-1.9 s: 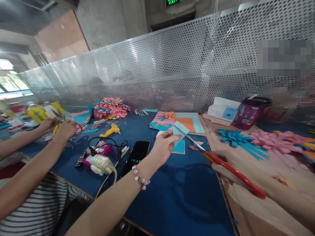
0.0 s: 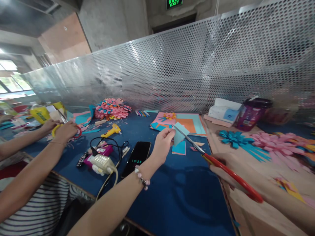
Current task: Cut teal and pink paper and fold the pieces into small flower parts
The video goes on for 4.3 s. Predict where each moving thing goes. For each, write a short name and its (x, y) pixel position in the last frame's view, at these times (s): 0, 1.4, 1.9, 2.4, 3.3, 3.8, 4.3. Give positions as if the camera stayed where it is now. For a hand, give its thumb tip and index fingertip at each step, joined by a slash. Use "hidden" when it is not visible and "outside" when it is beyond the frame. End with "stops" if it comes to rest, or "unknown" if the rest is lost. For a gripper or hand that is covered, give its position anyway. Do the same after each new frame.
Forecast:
red and yellow scissors: (215, 161) (212, 162) (213, 161) (213, 156) (203, 179) stops
light teal folded paper: (180, 133) (177, 135) (176, 135) (172, 131) (190, 145) (184, 141) (187, 143)
light teal paper strip: hidden hidden hidden hidden hidden (234, 156) (249, 175)
left hand: (175, 131)/(177, 136) (174, 132)/(171, 138) (174, 131)/(172, 135) (168, 126)/(170, 128) (190, 142)/(191, 145) (182, 136)/(182, 140) (187, 143)/(182, 141)
right hand: (212, 165)/(220, 174) (204, 166)/(210, 172) (201, 160)/(207, 172) (206, 155)/(204, 152) (203, 153)/(198, 149) (231, 144)/(227, 144) unknown

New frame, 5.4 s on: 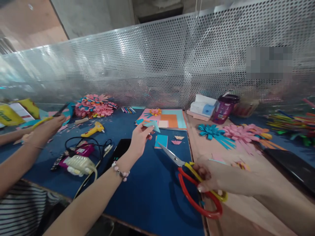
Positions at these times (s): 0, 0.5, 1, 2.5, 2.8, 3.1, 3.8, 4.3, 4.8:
red and yellow scissors: hidden hidden (208, 159) hidden hidden (205, 176) stops
light teal folded paper: (154, 126) (156, 128) (164, 134) (169, 138) stops
left hand: (154, 127)/(152, 125) (156, 130)/(154, 126) (162, 132)/(161, 132) (165, 135)/(161, 141) stops

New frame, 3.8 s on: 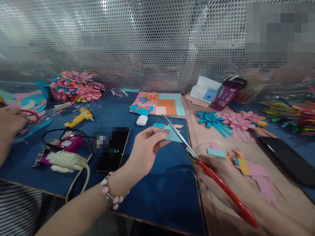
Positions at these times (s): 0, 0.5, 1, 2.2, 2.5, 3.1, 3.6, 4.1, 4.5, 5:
red and yellow scissors: (206, 170) (207, 170) (206, 170) (184, 168) (182, 170) stops
light teal folded paper: (173, 134) (172, 134) (172, 134) (136, 119) (144, 118) (156, 127) (158, 127) (157, 127) (156, 126) (164, 130)
bright blue paper square: (159, 126) (159, 126) (159, 126) (159, 126) (159, 126) (157, 133) (160, 135) (162, 126) stops
left hand: (167, 132)/(165, 136) (168, 132)/(164, 137) (167, 131)/(163, 137) (133, 112)/(132, 113) (142, 117)/(140, 118) (155, 124)/(152, 124) (156, 124)/(152, 124) (156, 124)/(152, 127) (158, 124)/(155, 127) (166, 128)/(165, 127)
right hand: (194, 167)/(203, 178) (196, 167)/(206, 181) (198, 168)/(204, 180) (187, 171)/(189, 162) (175, 145)/(176, 146) (165, 140)/(167, 141) (179, 142)/(179, 143) (178, 151)/(175, 150) (184, 142)/(182, 144) (207, 140)/(202, 142)

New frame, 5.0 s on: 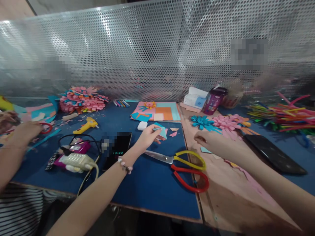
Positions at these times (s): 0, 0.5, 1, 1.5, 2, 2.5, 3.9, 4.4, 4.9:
light teal folded paper: (161, 132) (165, 133) (166, 136) (164, 137) (166, 136) (166, 137) stops
left hand: (164, 130)/(162, 130) (164, 130)/(165, 132) (165, 134)/(168, 134) (166, 140)/(168, 130) (166, 136)/(165, 131) (166, 138)/(168, 134) (169, 137)/(170, 136) stops
right hand: (198, 139)/(195, 141) (171, 134)/(169, 138) (171, 136)/(171, 140) (170, 140)/(170, 141) (172, 139)/(171, 130) (170, 142)/(167, 139) (173, 138)/(173, 137) stops

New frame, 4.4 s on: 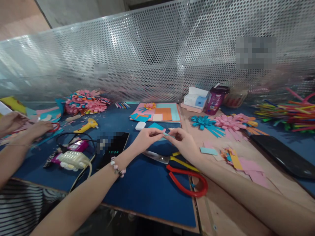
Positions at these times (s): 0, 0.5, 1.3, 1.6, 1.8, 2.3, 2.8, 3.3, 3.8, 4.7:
right hand: (168, 136)/(170, 136) (168, 135)/(170, 136) (167, 136)/(166, 137) (168, 136)/(167, 138) (167, 136)/(167, 139) (168, 135)/(167, 139) (170, 133)/(168, 135) (171, 133)/(168, 135) (170, 133)/(167, 137) (164, 140)/(165, 144)

